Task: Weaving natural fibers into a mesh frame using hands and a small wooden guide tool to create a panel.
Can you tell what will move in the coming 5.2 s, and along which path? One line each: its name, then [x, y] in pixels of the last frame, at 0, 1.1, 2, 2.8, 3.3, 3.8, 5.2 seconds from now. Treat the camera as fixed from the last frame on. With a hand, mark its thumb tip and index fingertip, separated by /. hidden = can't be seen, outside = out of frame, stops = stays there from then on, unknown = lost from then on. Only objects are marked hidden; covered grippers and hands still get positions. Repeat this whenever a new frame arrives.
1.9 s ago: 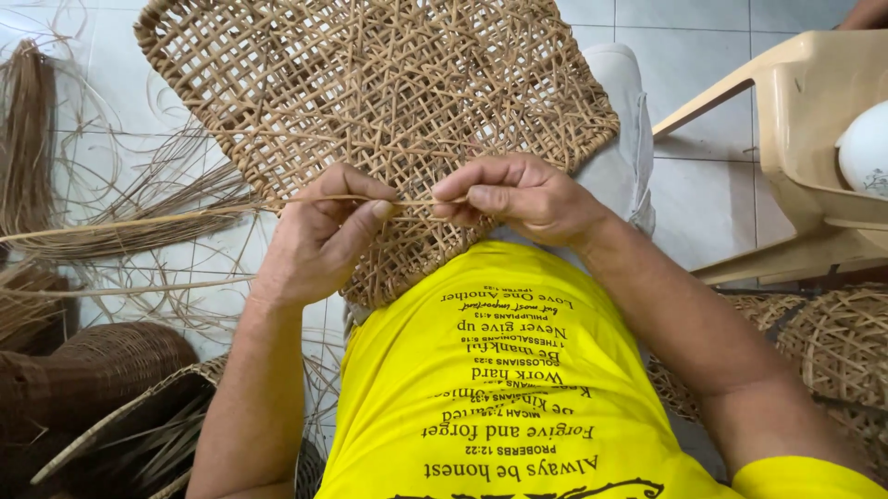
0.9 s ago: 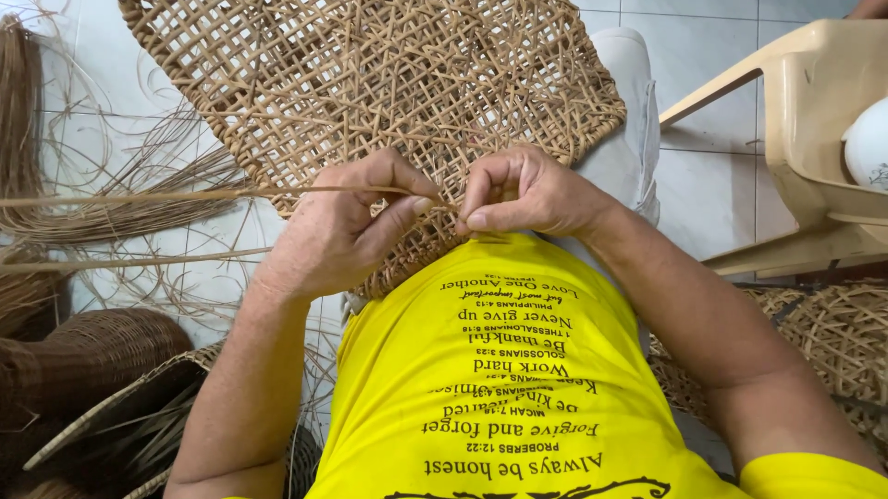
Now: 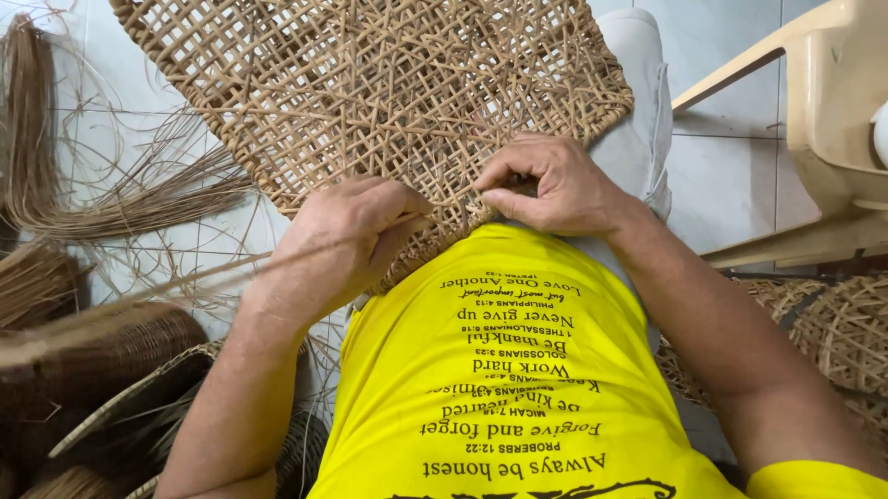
long thin rattan strand: [264, 258] [466, 198] [427, 107] [490, 167] [523, 157] [264, 225] [245, 299]
left hand: [417, 220]/[423, 221] [472, 192]/[455, 206] [477, 194]/[459, 198] [483, 186]/[474, 199] [491, 182]/[475, 186] [434, 208]/[443, 207] [412, 233]/[415, 228]
right hand: [484, 195]/[478, 193] [482, 198]/[487, 188] [487, 190]/[479, 185] [494, 166]/[495, 150] [502, 157]/[501, 145] [499, 156]/[497, 145] [495, 163]/[491, 151]

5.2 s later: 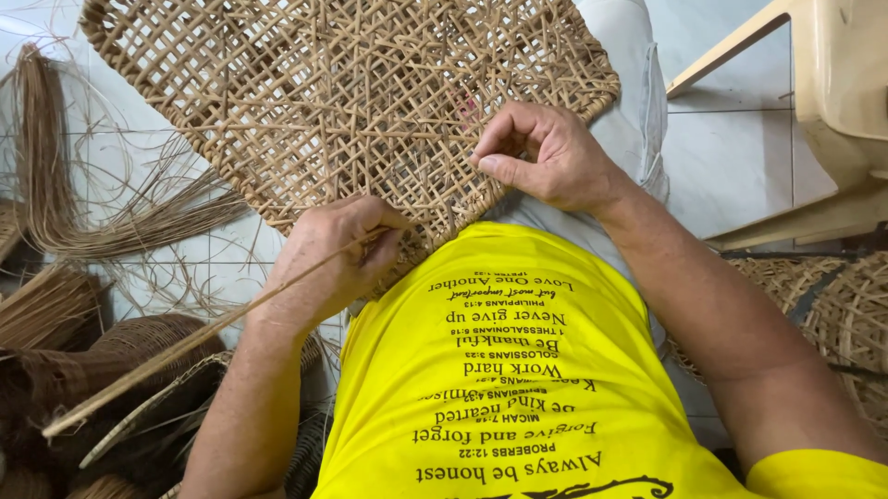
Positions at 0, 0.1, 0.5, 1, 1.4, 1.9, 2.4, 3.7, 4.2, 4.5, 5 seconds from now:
long thin rattan strand: [236, 313] [235, 313] [239, 321] [235, 332] [234, 333] [241, 333] [233, 324] [251, 323] [266, 329] [294, 287] [314, 271]
right hand: [477, 163]/[473, 150] [477, 166]/[474, 157] [444, 209]/[448, 212] [431, 209]/[455, 210] [443, 211]/[453, 210] [447, 206]/[454, 214] [439, 206]/[447, 207] [437, 212]/[459, 215] [470, 208]/[484, 221] [515, 240]/[509, 228] [461, 230]/[447, 222]

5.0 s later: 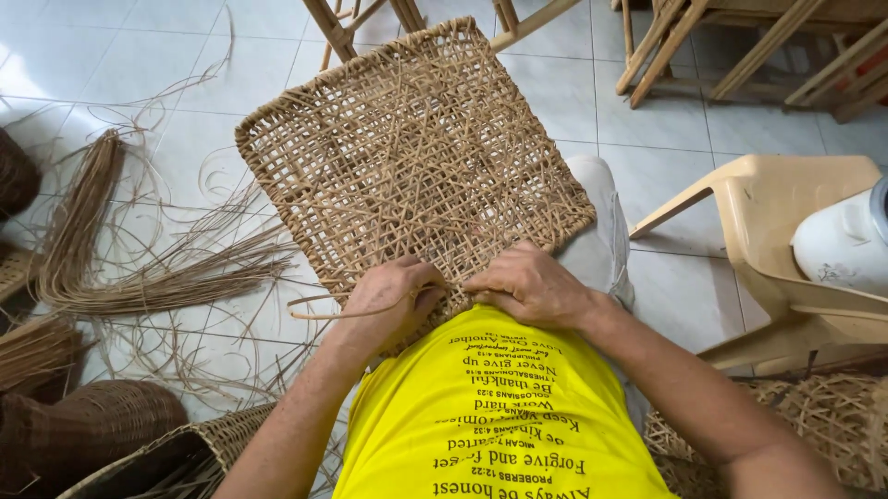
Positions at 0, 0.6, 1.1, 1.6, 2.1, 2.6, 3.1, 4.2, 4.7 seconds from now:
long thin rattan strand: [354, 315] [477, 288] [676, 246] [487, 271] [463, 274] [477, 220] [605, 265] [413, 262] [409, 262]
left hand: [439, 299]/[439, 291] [439, 288]/[440, 285] [463, 325]/[461, 277] [361, 322]/[360, 317] [443, 292]/[444, 283] [442, 292]/[437, 283] [449, 291]/[440, 278] [444, 294]/[442, 285] [440, 292]/[441, 282]
right hand: [477, 293]/[466, 287] [593, 300]/[583, 307] [682, 259]/[630, 217] [495, 275]/[487, 271] [487, 270]/[464, 252] [512, 273]/[522, 306] [762, 247]/[728, 272] [490, 292]/[517, 310] [497, 296]/[523, 312]

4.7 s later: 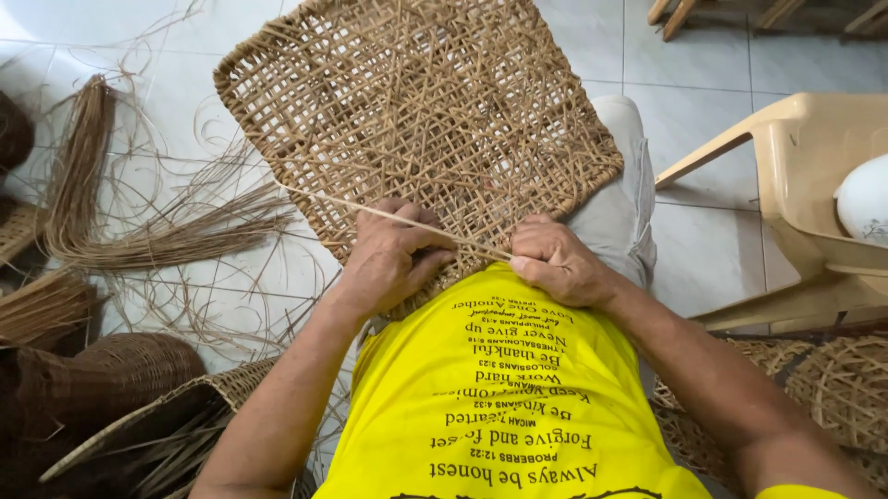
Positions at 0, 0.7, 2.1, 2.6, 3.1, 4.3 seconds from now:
long thin rattan strand: [416, 225] [425, 247] [510, 260] [516, 260] [524, 264] [495, 257]
left hand: [449, 257]/[450, 247] [456, 272]/[454, 264] [377, 263]/[371, 257] [486, 267]/[469, 242] [486, 273]/[466, 238] [468, 282]/[459, 250]
right hand: [512, 262]/[539, 278] [510, 268]/[537, 279] [554, 267]/[538, 277] [561, 263]/[540, 270] [556, 268]/[539, 280] [514, 268]/[505, 263]

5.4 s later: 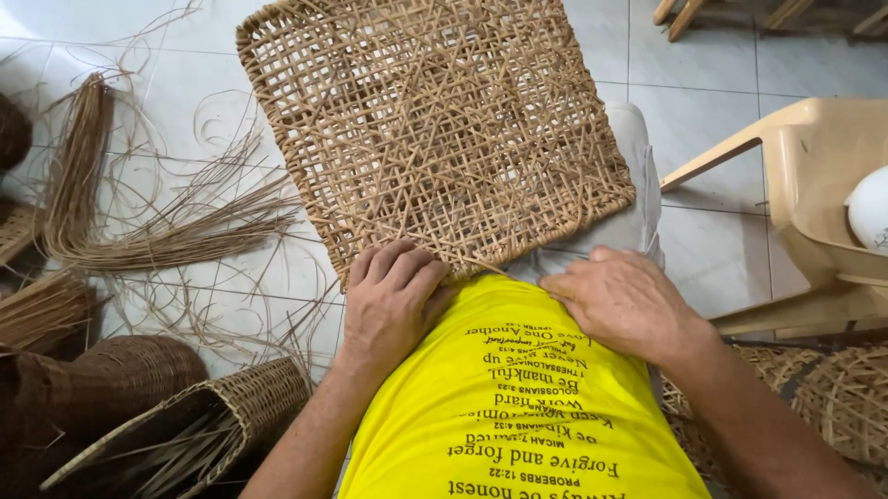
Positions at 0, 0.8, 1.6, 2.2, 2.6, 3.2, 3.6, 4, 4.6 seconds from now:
square woven rattan panel: [433, 122] [439, 130] [477, 113] [436, 132] [455, 124] [459, 122] [463, 128] [469, 114] outside
long thin rattan strand: [493, 269] [484, 264] [505, 240] [511, 260] [495, 254] [706, 292] [712, 293] [719, 285] [718, 285]
left hand: [455, 282]/[443, 270] [465, 279]/[463, 256] [451, 255]/[450, 223] [465, 268]/[472, 241] [458, 270]/[463, 243] [468, 269]/[467, 242] [470, 275]/[471, 264] [458, 250]/[468, 225] [371, 186]/[365, 136]
right hand: [555, 289]/[555, 298] [495, 267]/[517, 295] [530, 234]/[502, 241] [530, 270]/[505, 261] [502, 252]/[507, 284] [500, 254]/[508, 265] [499, 252]/[502, 262] [504, 247]/[492, 246] [414, 148]/[386, 143]

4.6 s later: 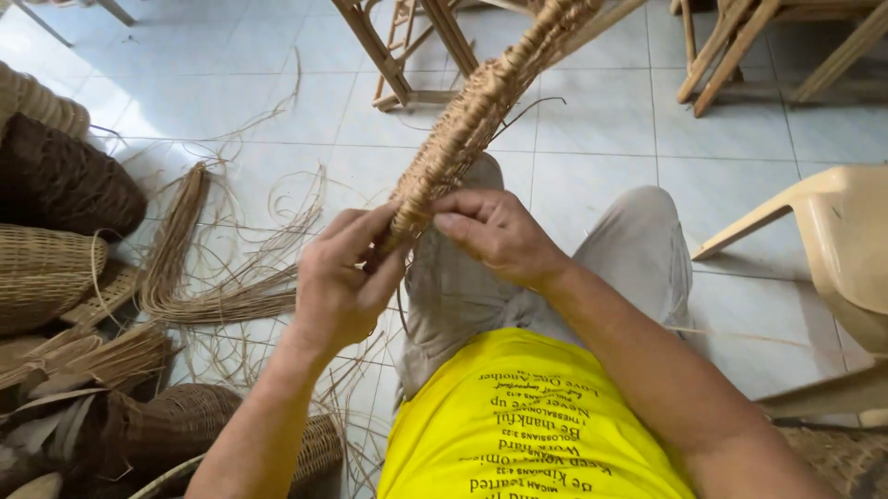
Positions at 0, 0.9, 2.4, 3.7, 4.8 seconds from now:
square woven rattan panel: [479, 104] [393, 126] [452, 216] [475, 200] [503, 205]
long thin rattan strand: [694, 331] [450, 146] [700, 223] [398, 275] [571, 230]
left hand: [402, 247]/[399, 210] [316, 222]/[303, 176] [423, 305]/[360, 264] [427, 260]/[424, 260] [487, 274]/[481, 270]
right hand: [436, 219]/[415, 215] [435, 144]/[430, 150] [498, 227]/[506, 231] [606, 266]/[638, 257] [600, 280]/[591, 270]

